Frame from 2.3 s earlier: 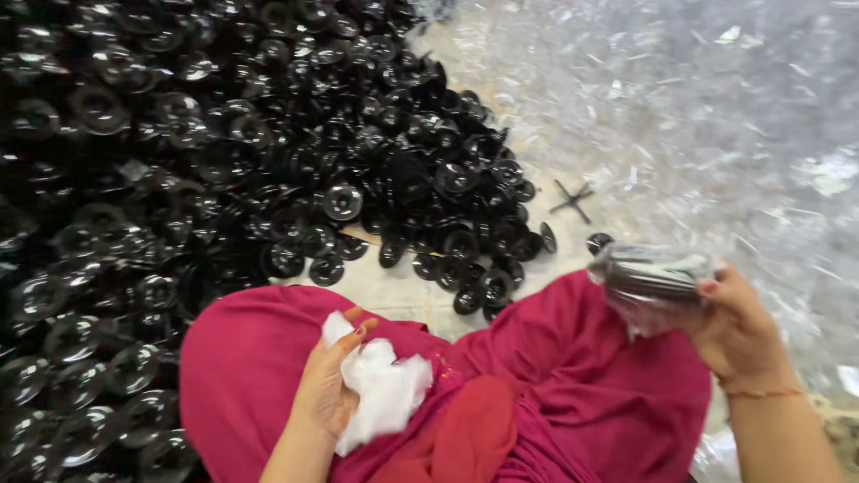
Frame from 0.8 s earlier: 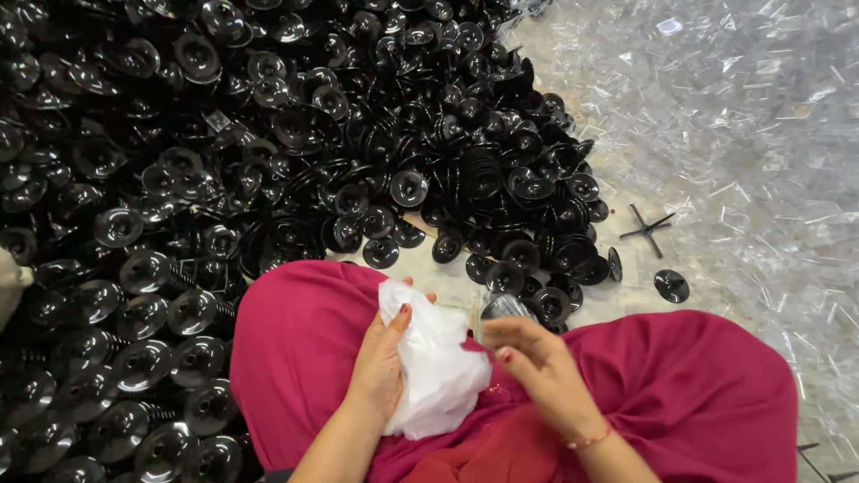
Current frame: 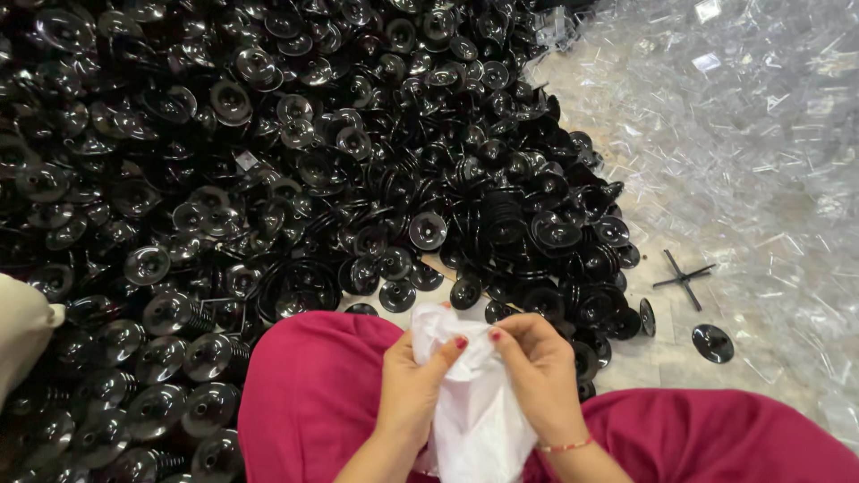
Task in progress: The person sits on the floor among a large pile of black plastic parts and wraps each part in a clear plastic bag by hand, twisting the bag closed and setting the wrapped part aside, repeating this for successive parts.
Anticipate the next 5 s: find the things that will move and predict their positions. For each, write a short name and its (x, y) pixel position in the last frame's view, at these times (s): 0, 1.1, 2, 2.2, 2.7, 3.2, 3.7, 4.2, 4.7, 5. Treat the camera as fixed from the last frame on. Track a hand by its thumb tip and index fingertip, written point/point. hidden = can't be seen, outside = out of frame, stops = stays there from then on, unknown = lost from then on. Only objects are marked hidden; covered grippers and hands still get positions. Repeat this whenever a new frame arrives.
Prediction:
bunch of empty plastic bags: (470, 396) (427, 478) outside outside outside outside outside (255, 477) (242, 477) outside
clear plastic bag: hidden (425, 418) (359, 430) (361, 437) (358, 465) (246, 401) (247, 366) (264, 376) (247, 378) (295, 415)
stack of black plastic discs: (213, 358) (213, 358) (213, 358) (213, 358) (213, 358) (213, 358) (213, 358) (232, 365) (209, 368) (226, 399)
left hand: (456, 341)/(453, 318) (405, 397)/(404, 377) (321, 401)/(341, 394) (290, 415)/(308, 431) (299, 462)/(299, 446) (215, 394)/(204, 392) (220, 380)/(211, 372) (244, 368)/(228, 369) (212, 372)/(216, 373) (243, 402)/(256, 391)
right hand: (495, 334)/(493, 330) (440, 383)/(432, 383) (388, 376)/(369, 395) (417, 353)/(412, 391) (400, 425)/(407, 409) (262, 351)/(270, 348) (266, 326)/(274, 330) (274, 334)/(277, 342) (261, 330)/(259, 339) (319, 351)/(309, 357)

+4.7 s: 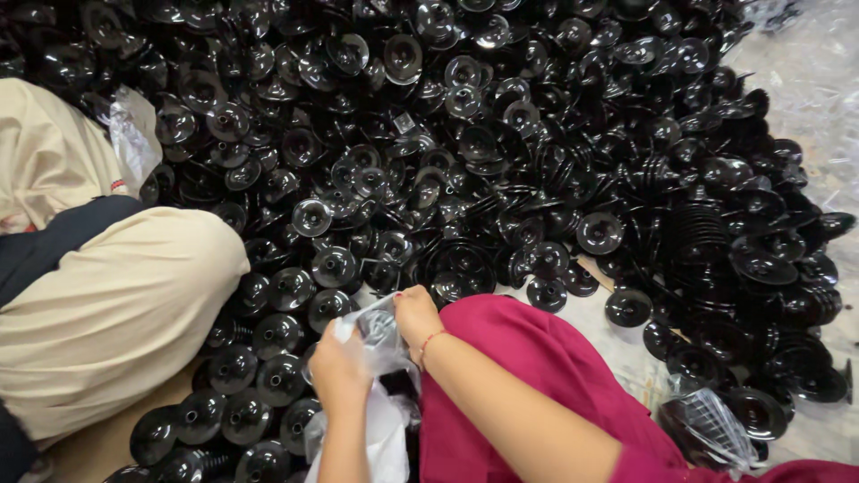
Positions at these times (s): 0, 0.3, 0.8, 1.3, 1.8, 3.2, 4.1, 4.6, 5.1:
bunch of empty plastic bags: (376, 432) (422, 479) (468, 467) outside outside outside outside outside outside
clear plastic bag: (377, 335) (458, 395) (479, 344) (475, 357) (483, 361) outside outside outside outside
stack of black plastic discs: (378, 330) (460, 389) (506, 394) (503, 411) (506, 401) outside outside outside outside
left hand: (351, 324)/(350, 324) (412, 373)/(418, 362) (453, 347)/(450, 343) (424, 369)/(436, 402) (450, 387)/(448, 373) outside/(510, 409) outside/(478, 468) outside outside
right hand: (392, 289)/(387, 297) (481, 332)/(469, 336) (524, 341)/(527, 334) (524, 346)/(520, 327) (531, 347)/(533, 343) outside outside outside outside

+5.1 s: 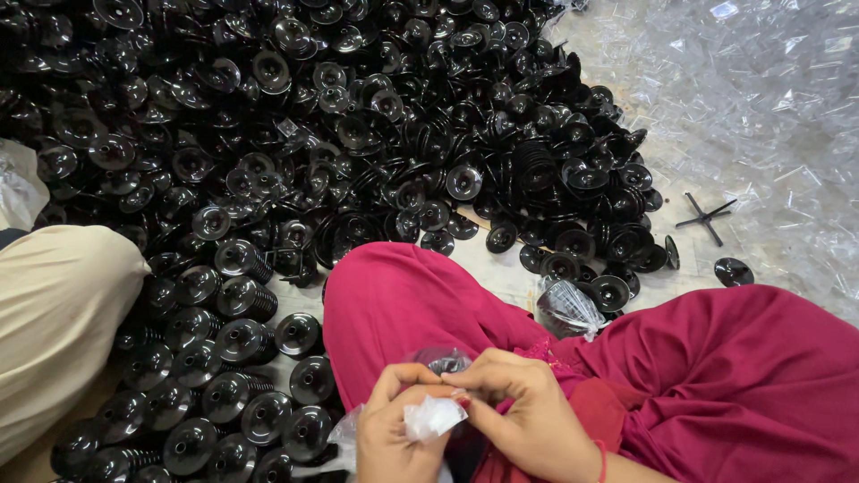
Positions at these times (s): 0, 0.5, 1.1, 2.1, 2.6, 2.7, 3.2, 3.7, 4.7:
bunch of empty plastic bags: (423, 421) (333, 428) (413, 416) (412, 409) (427, 438) (431, 439) (425, 431) (421, 423) (388, 429)
clear plastic bag: (443, 369) (465, 414) (457, 439) (453, 436) (457, 402) (453, 400) (458, 442) (456, 432) (441, 422)
stack of black plastic discs: (443, 372) (465, 421) (457, 446) (453, 443) (457, 404) (453, 403) (458, 446) (456, 436) (441, 425)
left hand: (456, 408)/(451, 389) (428, 413)/(463, 379) (437, 401)/(446, 401) (435, 418)/(449, 405) (458, 459)/(468, 417) (457, 453)/(469, 421) (446, 434)/(455, 428) (438, 430)/(456, 416) (428, 416)/(432, 407)
right hand: (464, 399)/(448, 387) (481, 389)/(475, 382) (482, 428)/(457, 399) (481, 433)/(470, 424) (478, 444)/(470, 440) (467, 435)/(469, 440) (468, 417)/(432, 393) (479, 398)/(464, 382) (449, 434)/(439, 423)

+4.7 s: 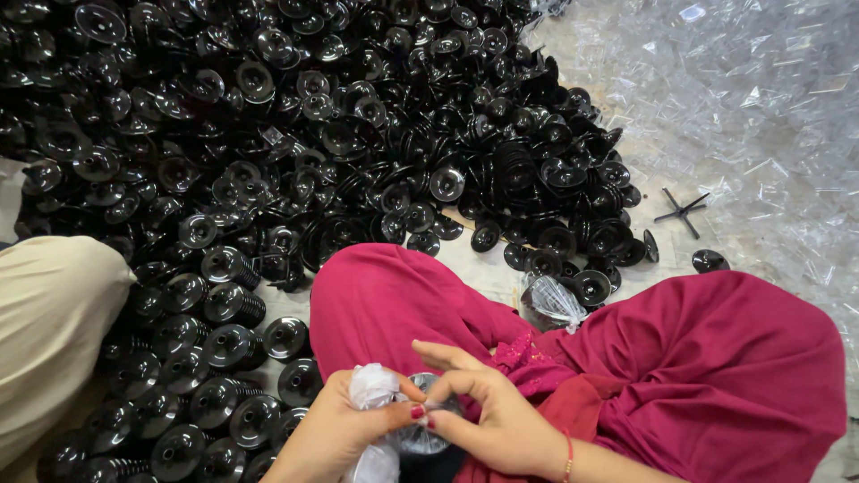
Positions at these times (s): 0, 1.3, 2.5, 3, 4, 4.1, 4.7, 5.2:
bunch of empty plastic bags: (373, 423) (264, 416) (371, 426) (369, 428) (363, 422) (364, 422) (361, 424) (358, 432)
clear plastic bag: (424, 413) (436, 413) (417, 408) (415, 412) (418, 412) (419, 412) (408, 420) (410, 415)
stack of black plastic discs: (424, 416) (436, 416) (417, 410) (415, 414) (418, 415) (419, 415) (408, 422) (410, 418)
left hand: (412, 409)/(417, 400) (409, 425)/(408, 404) (401, 417)/(416, 399) (395, 420)/(412, 402) (401, 414)/(407, 406) (403, 413)/(409, 407) (397, 399)/(398, 391) (404, 405)/(395, 392)
right hand: (432, 424)/(422, 414) (454, 395)/(460, 403) (435, 405)/(433, 405) (434, 398)/(408, 386) (429, 399)/(413, 389) (427, 396)/(419, 386) (424, 410)/(419, 397) (418, 404)/(411, 399)

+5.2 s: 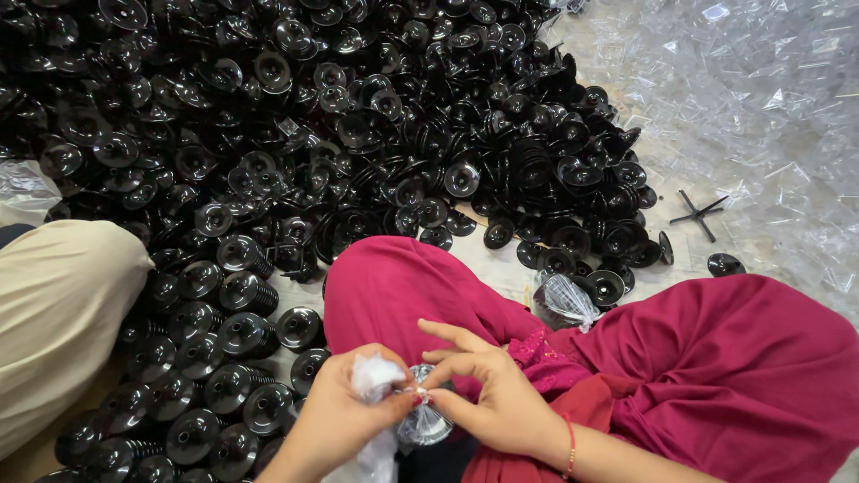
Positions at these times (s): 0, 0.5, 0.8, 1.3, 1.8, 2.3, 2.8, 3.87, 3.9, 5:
bunch of empty plastic bags: (372, 423) (266, 399) (274, 391) (253, 359) (261, 354) (261, 356) (278, 376) (121, 465) (126, 463) (225, 417)
clear plastic bag: (424, 408) (423, 401) (422, 404) (408, 403) (410, 409) (413, 403) (429, 391) (517, 275) stops
stack of black plastic discs: (424, 411) (424, 403) (425, 406) (408, 406) (410, 411) (413, 406) (429, 393) (517, 275) stops
left hand: (418, 398)/(410, 385) (395, 394)/(404, 371) (401, 398)/(408, 379) (382, 396)/(395, 369) (392, 395)/(399, 374) (394, 393)/(401, 374) (386, 405)/(405, 381) (251, 365)/(233, 347) (266, 362)/(247, 342) (331, 348)/(288, 318)
right hand: (433, 397)/(425, 392) (435, 395)/(424, 388) (432, 389)/(416, 382) (424, 384)/(412, 379) (420, 379)/(414, 367) (422, 376)/(412, 365) (441, 379)/(435, 355) (473, 348)/(465, 316) (468, 352)/(459, 320) (476, 368)/(462, 339)

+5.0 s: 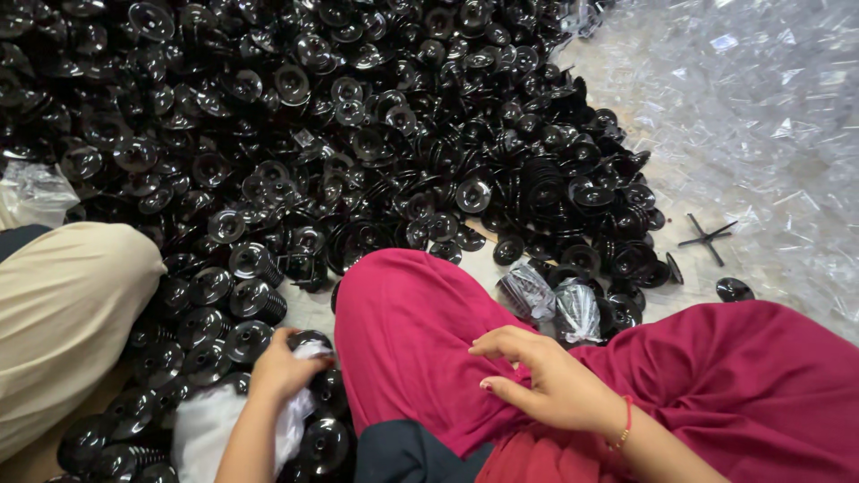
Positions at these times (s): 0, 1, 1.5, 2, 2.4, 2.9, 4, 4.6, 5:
bunch of empty plastic bags: (228, 427) (344, 404) (341, 433) (377, 458) (373, 441) (389, 441) (302, 464) (303, 455) (302, 449)
stack of black plastic discs: (310, 349) (415, 330) (402, 341) (405, 340) (411, 318) (420, 317) (415, 325) stops
left hand: (337, 360)/(295, 327) (378, 329)/(373, 293) (307, 369)/(327, 328) (340, 379)/(354, 358) (386, 401)/(371, 358) (405, 402)/(380, 335) (399, 396)/(397, 321) (404, 394)/(401, 314) (405, 396)/(404, 316)
right hand: (488, 385)/(474, 355) (422, 361)/(409, 298) (411, 380)/(403, 293) (412, 401)/(414, 382) (425, 312)/(413, 280) (442, 316)/(431, 283) (430, 328)/(417, 293) (427, 332)/(413, 295) (429, 335)/(414, 297)

